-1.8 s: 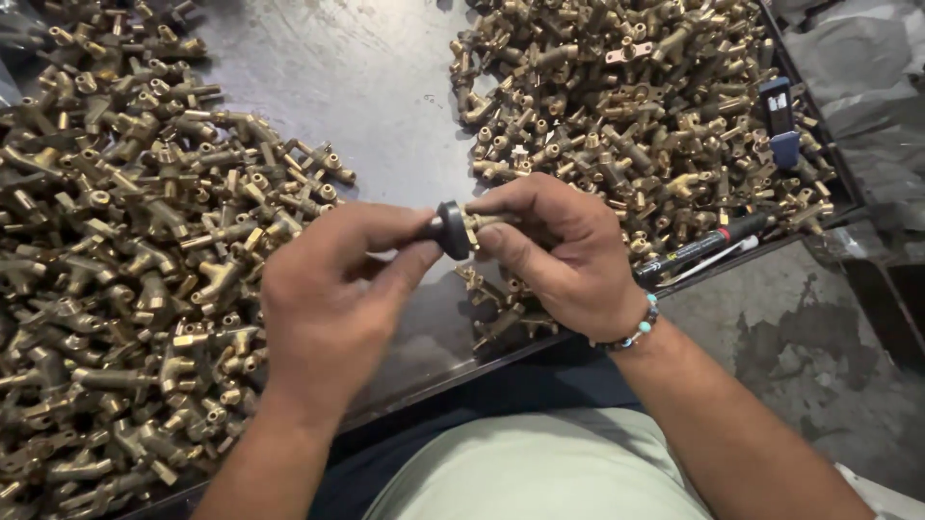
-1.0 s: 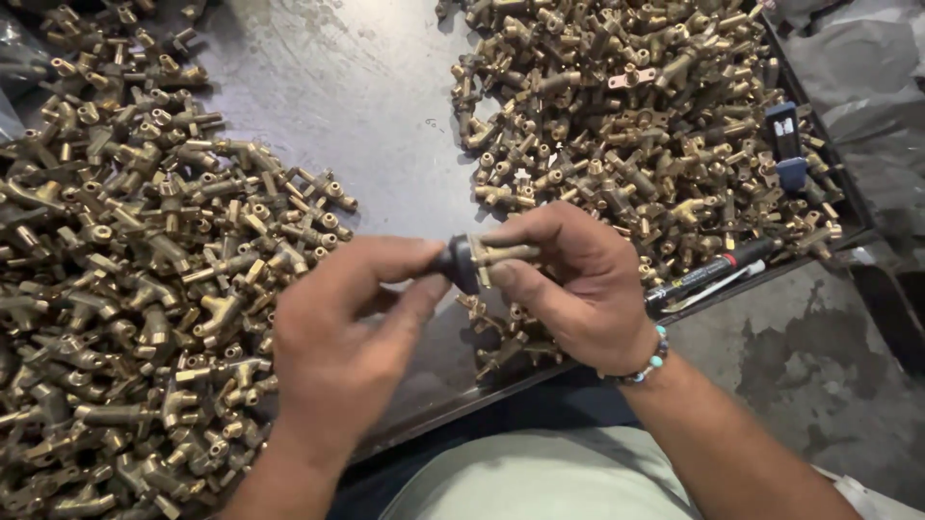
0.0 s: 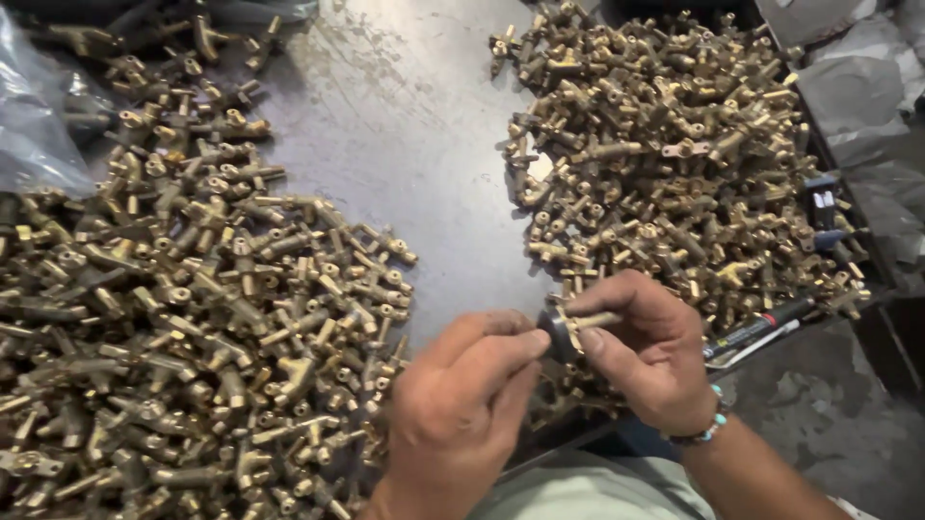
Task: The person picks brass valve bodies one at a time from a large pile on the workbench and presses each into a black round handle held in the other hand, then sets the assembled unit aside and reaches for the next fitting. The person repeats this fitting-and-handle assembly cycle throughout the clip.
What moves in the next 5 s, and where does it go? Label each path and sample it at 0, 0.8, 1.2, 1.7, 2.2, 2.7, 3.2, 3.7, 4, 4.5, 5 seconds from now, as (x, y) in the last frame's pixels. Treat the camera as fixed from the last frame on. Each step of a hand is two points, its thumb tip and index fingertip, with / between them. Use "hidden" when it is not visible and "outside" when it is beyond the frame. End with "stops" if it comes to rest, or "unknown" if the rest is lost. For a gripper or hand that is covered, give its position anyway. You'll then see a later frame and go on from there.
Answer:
black round knob handle: (555, 334) (522, 350) (502, 350) (521, 324) (377, 316) (401, 309) (472, 345) (536, 373) (535, 364) (487, 367) (315, 349)
brass valve body: (588, 324) (559, 347) (528, 337) (550, 322) (549, 258) hidden hidden hidden hidden hidden hidden
brass valve body: hidden hidden hidden hidden hidden (521, 249) (578, 276) (585, 369) (572, 367) (526, 356) (462, 336)
left hand: (537, 358)/(537, 335) (501, 372)/(497, 346) (481, 357)/(488, 344) (490, 353)/(496, 323) (363, 352)/(341, 315) (385, 334)/(363, 302) (458, 376)/(444, 346) (519, 401)/(506, 360) (514, 389)/(509, 351) (465, 395)/(467, 360) (301, 396)/(284, 357)
right hand: (589, 335)/(581, 311) (565, 355)/(548, 328) (547, 353)/(536, 329) (558, 339)/(538, 321) (563, 292)/(545, 251) (524, 268)/(541, 248) (579, 296)/(574, 279) (617, 372)/(599, 344) (597, 382)/(580, 352) (549, 370)/(541, 345) (494, 333)/(467, 293)

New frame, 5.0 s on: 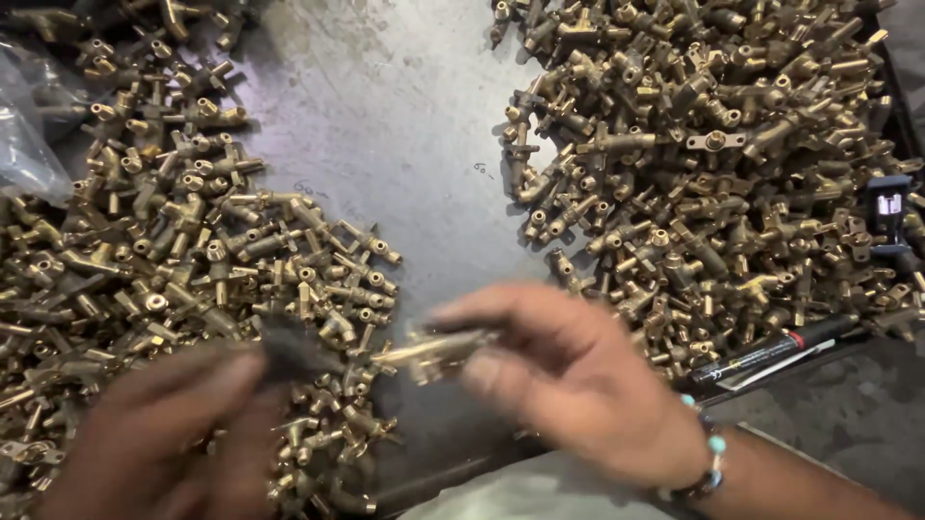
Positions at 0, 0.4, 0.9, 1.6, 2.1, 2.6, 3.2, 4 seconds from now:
black round knob handle: (292, 351) (305, 342) (436, 329) (470, 326) (468, 334) (400, 314) (405, 305) (462, 292)
brass valve body: hidden (528, 224) (522, 230) (529, 318) (496, 330) (472, 311) hidden hidden
brass valve body: hidden hidden hidden (520, 191) (520, 191) (520, 191) (504, 198) (513, 283)
left hand: (279, 396)/(256, 363) (289, 380)/(263, 346) (411, 361)/(407, 328) (451, 357)/(437, 322) (438, 344)/(446, 323) (381, 352)/(373, 317) (387, 334)/(370, 301) (441, 318)/(427, 281)
right hand: (469, 354)/(448, 302) (548, 234)/(537, 204) (525, 249)/(526, 214) (555, 325)/(546, 298) (518, 348)/(512, 324) (507, 307)/(498, 289) (519, 214)/(514, 191) (535, 294)/(526, 276)

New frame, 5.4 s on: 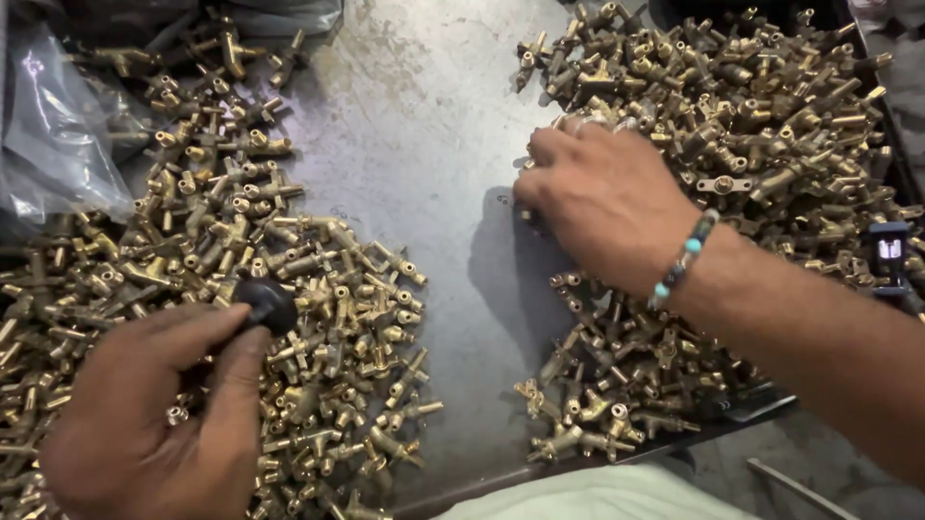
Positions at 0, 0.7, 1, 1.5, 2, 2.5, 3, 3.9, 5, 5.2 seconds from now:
black round knob handle: (266, 306) (483, 309) (487, 324) (491, 336) (350, 309) (435, 306) (471, 287) (493, 326) (396, 314) (395, 318)
brass valve body: (529, 211) (515, 293) (514, 313) (521, 328) hidden hidden hidden hidden hidden hidden
brass valve body: (552, 141) (552, 141) (552, 141) (552, 141) (552, 141) (508, 188) (528, 275) (535, 320) hidden hidden
left hand: (259, 336)/(236, 312) (454, 335)/(448, 312) (463, 353)/(451, 324) (462, 367)/(468, 348) (340, 342)/(317, 318) (423, 336)/(408, 311) (451, 314)/(440, 288) (468, 350)/(461, 318) (383, 344)/(364, 322) (381, 347)/(362, 324)
right hand: (548, 208)/(543, 201) (539, 258)/(535, 296) (533, 298)/(519, 312) (524, 299)/(529, 346) (530, 198)/(556, 164) (515, 211)/(536, 185) (550, 272)/(532, 272) (534, 324)/(527, 318) (560, 383)/(537, 354) (527, 322)/(519, 303)

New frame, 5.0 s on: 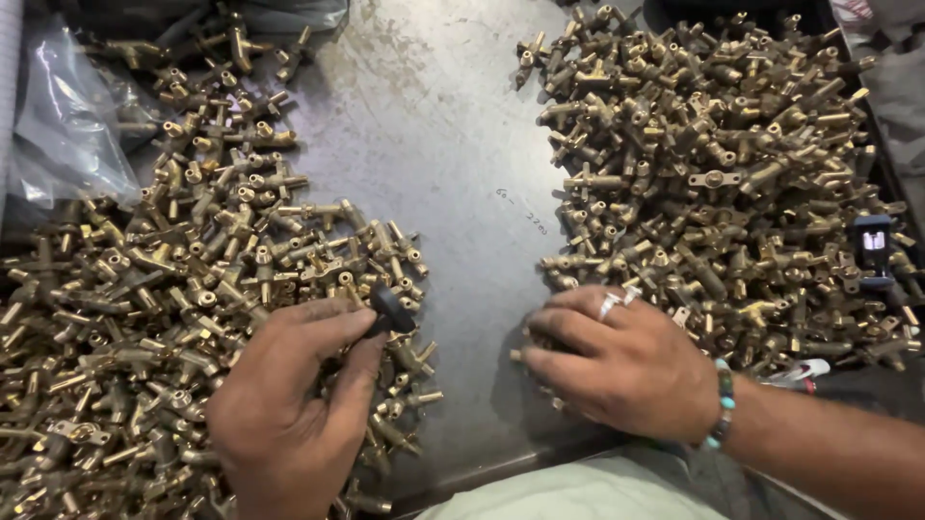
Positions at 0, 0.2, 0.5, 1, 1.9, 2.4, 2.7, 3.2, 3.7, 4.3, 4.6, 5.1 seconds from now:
black round knob handle: (389, 309) (388, 313) (385, 308) (413, 323) (500, 355) (502, 357) (510, 360) (496, 365) (270, 314) (441, 313) (471, 322) (483, 346)
brass valve body: hidden (550, 395) (550, 395) (530, 382) (553, 343) (551, 342) (547, 352) (532, 367) (408, 359) hidden hidden hidden
brass valve body: hidden hidden hidden (516, 257) (516, 257) (516, 257) (516, 257) (516, 257) (516, 257) (520, 269) (521, 318) (515, 347)
left hand: (375, 340)/(356, 316) (373, 342)/(354, 318) (368, 339)/(349, 314) (397, 351)/(379, 328) (474, 387)/(467, 354) (474, 391)/(471, 356) (485, 387)/(476, 356) (471, 381)/(474, 354) (262, 353)/(226, 330) (424, 338)/(412, 306) (451, 345)/(445, 317) (458, 357)/(457, 335)
right hand: (552, 380)/(530, 351) (519, 319)/(511, 300) (509, 255)/(501, 235) (533, 396)/(546, 374) (586, 341)/(571, 313) (564, 352)/(564, 318) (542, 368)/(532, 332) (546, 379)/(534, 342) (448, 420)/(442, 294) (533, 290)/(541, 264) (550, 332)/(551, 307) (538, 368)/(546, 353)

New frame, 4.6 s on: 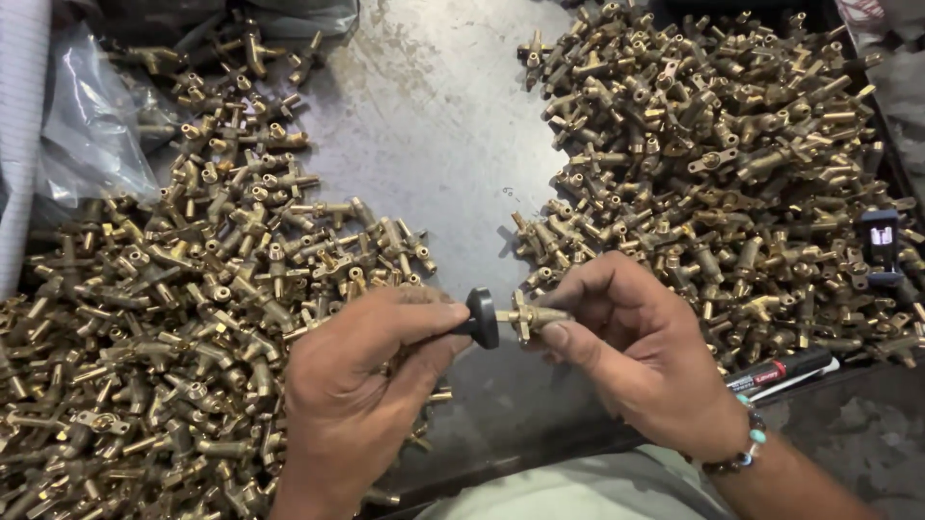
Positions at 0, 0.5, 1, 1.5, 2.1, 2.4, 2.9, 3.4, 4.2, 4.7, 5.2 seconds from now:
black round knob handle: (481, 318) (494, 343) (500, 351) (246, 311) (416, 314) (453, 311) (474, 329) (484, 345) (354, 307) (476, 315) (491, 368)
brass valve body: (530, 316) (524, 344) (529, 350) hidden hidden hidden hidden hidden hidden hidden hidden
brass valve body: hidden hidden hidden hidden (499, 255) (498, 303) (503, 325) (518, 341) hidden hidden hidden
brass valve body: hidden hidden hidden hidden hidden hidden hidden hidden hidden (520, 295) (516, 359)
left hand: (462, 341)/(456, 312) (469, 354)/(467, 333) (475, 373)/(473, 345) (240, 355)/(199, 337) (400, 341)/(386, 313) (435, 336)/(423, 305) (458, 354)/(451, 322) (460, 369)/(453, 335) (342, 333)/(322, 309) (455, 337)/(445, 309) (468, 377)/(468, 362)
right hand: (559, 331)/(560, 307) (548, 366)/(555, 350) (548, 349)/(547, 335) (470, 312)/(456, 224) (516, 274)/(515, 243) (514, 325)/(498, 289) (521, 340)/(503, 304) (530, 359)/(511, 335) (563, 250)/(515, 239) (537, 311)/(524, 287) (546, 374)/(524, 342)

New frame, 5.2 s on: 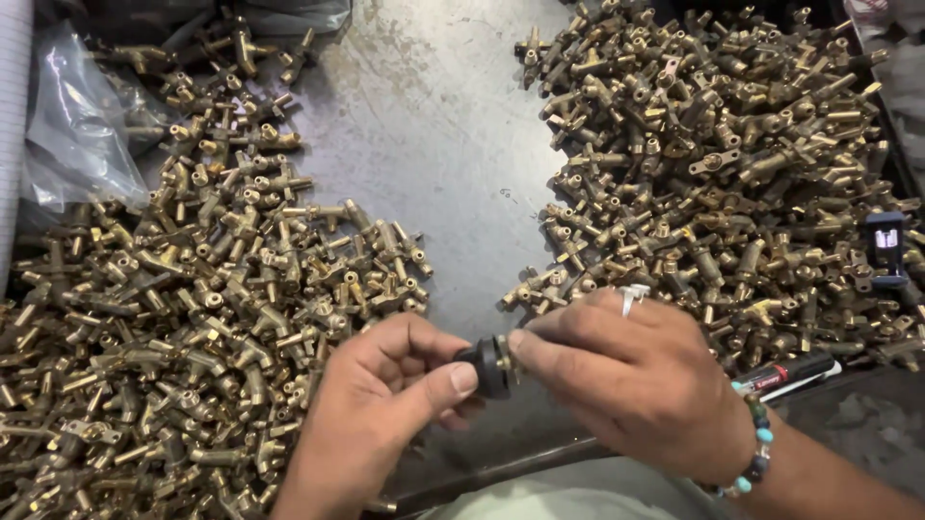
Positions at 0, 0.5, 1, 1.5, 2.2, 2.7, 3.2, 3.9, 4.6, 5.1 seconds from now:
black round knob handle: (487, 368) (451, 343) (360, 332) (476, 328) (485, 368) (287, 320) (352, 313) (477, 343) (484, 343) (503, 360)
brass valve body: (512, 361) (518, 317) hidden hidden hidden hidden hidden hidden hidden hidden
brass valve body: hidden hidden (508, 282) (540, 316) (517, 361) (457, 319) hidden hidden hidden hidden
brass valve body: hidden hidden hidden (515, 283) (515, 283) (515, 283) (495, 277) (521, 338) (525, 338) (537, 360)
left hand: (463, 378)/(464, 363) (430, 374)/(424, 355) (348, 365)/(325, 342) (453, 360)/(442, 329) (462, 373)/(465, 356) (283, 350)/(241, 334) (335, 343)/(313, 317) (451, 364)/(451, 339) (456, 365)/(451, 331) (478, 378)/(479, 349)
right hand: (542, 376)/(520, 344) (544, 324)/(529, 321) (512, 296)/(516, 276) (569, 325)/(563, 294) (550, 379)/(539, 358) (496, 378)/(472, 292) (521, 286)/(517, 266) (546, 342)/(528, 326) (537, 355)/(525, 331) (542, 369)/(525, 355)

